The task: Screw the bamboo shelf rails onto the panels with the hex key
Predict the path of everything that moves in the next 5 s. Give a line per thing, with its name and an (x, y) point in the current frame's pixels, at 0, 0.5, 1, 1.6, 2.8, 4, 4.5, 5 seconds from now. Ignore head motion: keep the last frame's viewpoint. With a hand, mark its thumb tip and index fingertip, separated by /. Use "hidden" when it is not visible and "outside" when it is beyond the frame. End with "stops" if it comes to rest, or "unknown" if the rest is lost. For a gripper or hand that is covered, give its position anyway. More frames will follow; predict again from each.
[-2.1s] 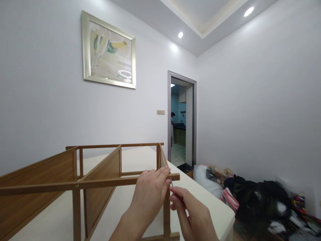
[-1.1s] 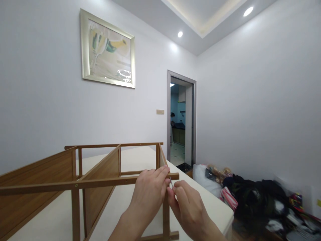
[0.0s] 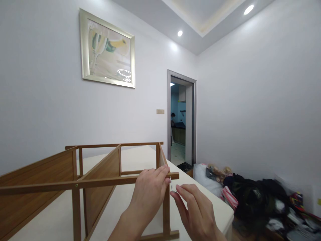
bamboo shelf unit: (100, 187) (101, 188) (100, 187) (100, 188) (92, 195) (125, 179) (143, 182) (137, 184)
metal hex key: (171, 185) (172, 186) (173, 185) (171, 182) (186, 201) hidden hidden (201, 190)
left hand: (166, 176)/(170, 168) (166, 176)/(171, 168) (166, 176)/(171, 168) (164, 176)/(171, 169) (133, 192)/(140, 186) (123, 200)/(122, 203) (150, 209)/(149, 212) (143, 217)/(143, 219)
right hand: (177, 194)/(176, 189) (173, 192)/(175, 202) (174, 193)/(172, 190) (173, 190)/(166, 184) (169, 212)/(174, 195) (177, 174)/(181, 170) unknown

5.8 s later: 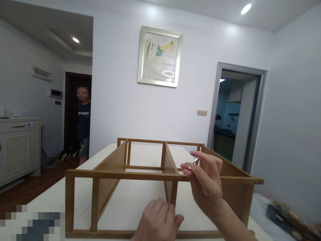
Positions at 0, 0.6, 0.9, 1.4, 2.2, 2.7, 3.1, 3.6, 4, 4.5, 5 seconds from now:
bamboo shelf unit: (170, 184) (167, 184) (166, 184) (168, 190) (166, 190) (165, 191) (163, 191) (162, 191) (162, 191) (162, 191) (163, 189)
metal hex key: (195, 162) (192, 168) (178, 177) (182, 177) (186, 178) (185, 178) (185, 178) (185, 178) (186, 177) (184, 175) (181, 178)
left hand: (178, 215)/(174, 214) (179, 178)/(174, 179) (180, 177)/(173, 178) (179, 178)/(173, 178) (179, 178)/(172, 178) (177, 179)/(172, 178) (176, 179)/(173, 177) (177, 179)/(173, 177) (179, 181)/(173, 178) stops
right hand: (188, 168)/(182, 167) (187, 169)/(184, 164) (182, 176)/(174, 167) (187, 183)/(178, 179) (190, 182)/(181, 178) (189, 181)/(179, 179) (188, 181)/(178, 179) (189, 182)/(177, 179) stops

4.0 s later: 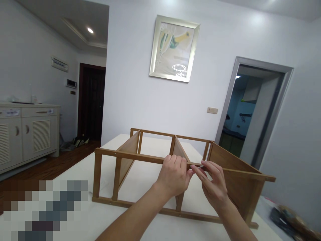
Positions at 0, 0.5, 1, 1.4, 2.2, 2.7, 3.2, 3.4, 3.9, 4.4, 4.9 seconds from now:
metal hex key: (199, 166) (198, 164) (195, 166) (194, 166) (193, 169) (192, 170) (191, 169) (192, 168) (193, 167) stops
right hand: (201, 170)/(192, 166) (201, 168)/(190, 164) (201, 168)/(192, 165) (197, 165)/(193, 161) (199, 171)/(195, 164) (196, 177)/(192, 170) (196, 172)/(191, 171) (198, 173)/(192, 174) (199, 173)/(192, 169) (198, 171)/(192, 169) (198, 169)/(193, 169)

